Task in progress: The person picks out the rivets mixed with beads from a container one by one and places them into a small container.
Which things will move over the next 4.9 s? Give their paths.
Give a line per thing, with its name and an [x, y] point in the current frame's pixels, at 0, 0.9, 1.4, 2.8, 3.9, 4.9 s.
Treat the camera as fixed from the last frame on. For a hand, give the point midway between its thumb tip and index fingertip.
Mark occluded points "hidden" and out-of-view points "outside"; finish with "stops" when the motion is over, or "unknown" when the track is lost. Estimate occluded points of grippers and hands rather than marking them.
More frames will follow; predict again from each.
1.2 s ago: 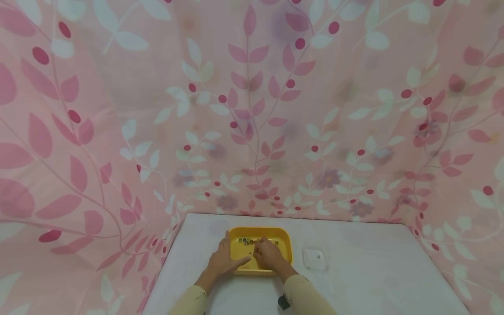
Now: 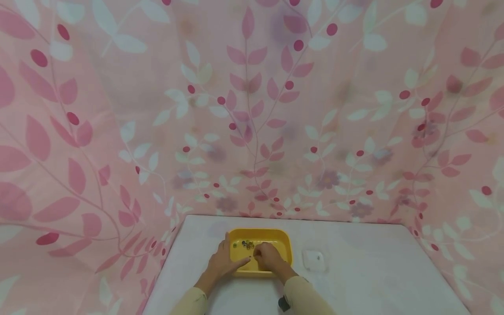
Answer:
right hand: [253, 260] [255, 259] [253, 260] [254, 260] [255, 256] [254, 249]

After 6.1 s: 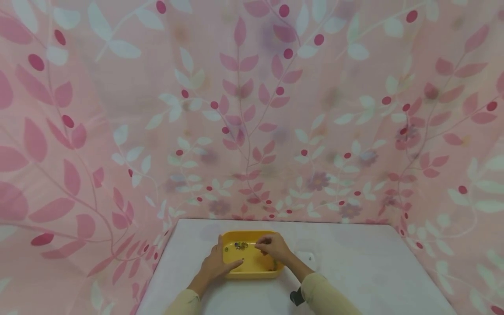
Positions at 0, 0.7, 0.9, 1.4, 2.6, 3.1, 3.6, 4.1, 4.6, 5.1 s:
small metal rivet: [255, 245] [262, 243] [266, 243] [277, 243] [300, 244] [308, 245] [310, 248] stops
right hand: [254, 248] [261, 246] [264, 246] [275, 244] [299, 244] [307, 245] [310, 248] stops

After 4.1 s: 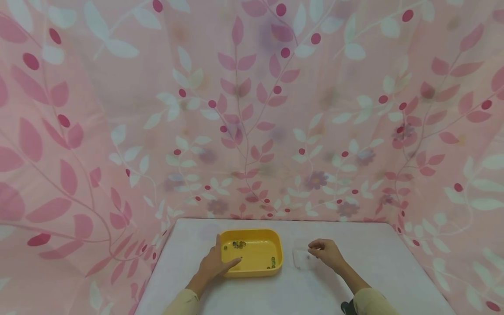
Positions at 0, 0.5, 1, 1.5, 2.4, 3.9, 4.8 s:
right hand: [309, 250] [307, 250] [308, 250] [311, 243] [322, 241] [285, 241] [264, 245]

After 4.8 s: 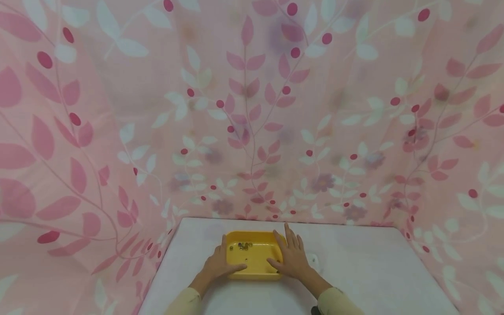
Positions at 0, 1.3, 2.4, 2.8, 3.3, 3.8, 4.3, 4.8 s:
right hand: [269, 247] [258, 245] [249, 249] [247, 249] [244, 256] [243, 261] [243, 263] [244, 265]

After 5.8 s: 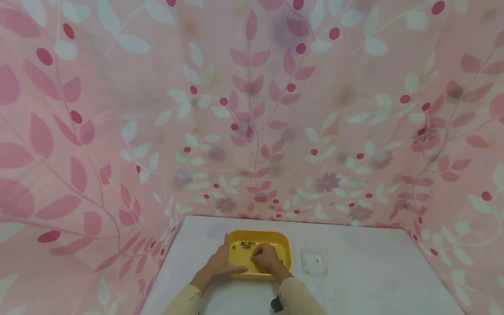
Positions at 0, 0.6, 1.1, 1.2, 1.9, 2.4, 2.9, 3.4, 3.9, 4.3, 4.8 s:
small metal rivet: [251, 257] [251, 257] [251, 254] [252, 253] [259, 248] [263, 248] [270, 245] [277, 245] [289, 243] [295, 243] [307, 242]
right hand: [250, 260] [250, 259] [249, 256] [249, 255] [257, 249] [261, 249] [268, 246] [276, 247] [287, 244] [293, 243] [306, 242]

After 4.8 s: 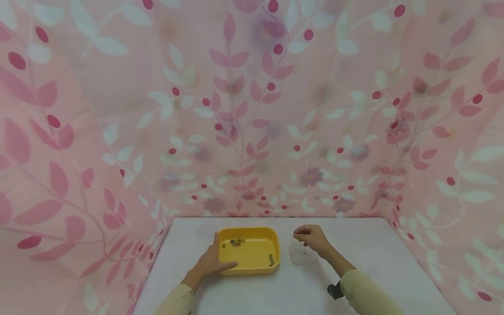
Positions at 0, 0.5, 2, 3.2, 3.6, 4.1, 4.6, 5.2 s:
small metal rivet: [294, 235] [298, 237] [305, 245] hidden hidden hidden hidden hidden
right hand: [293, 235] [297, 238] [305, 246] [309, 242] [318, 233] [317, 240] [314, 242] [298, 239]

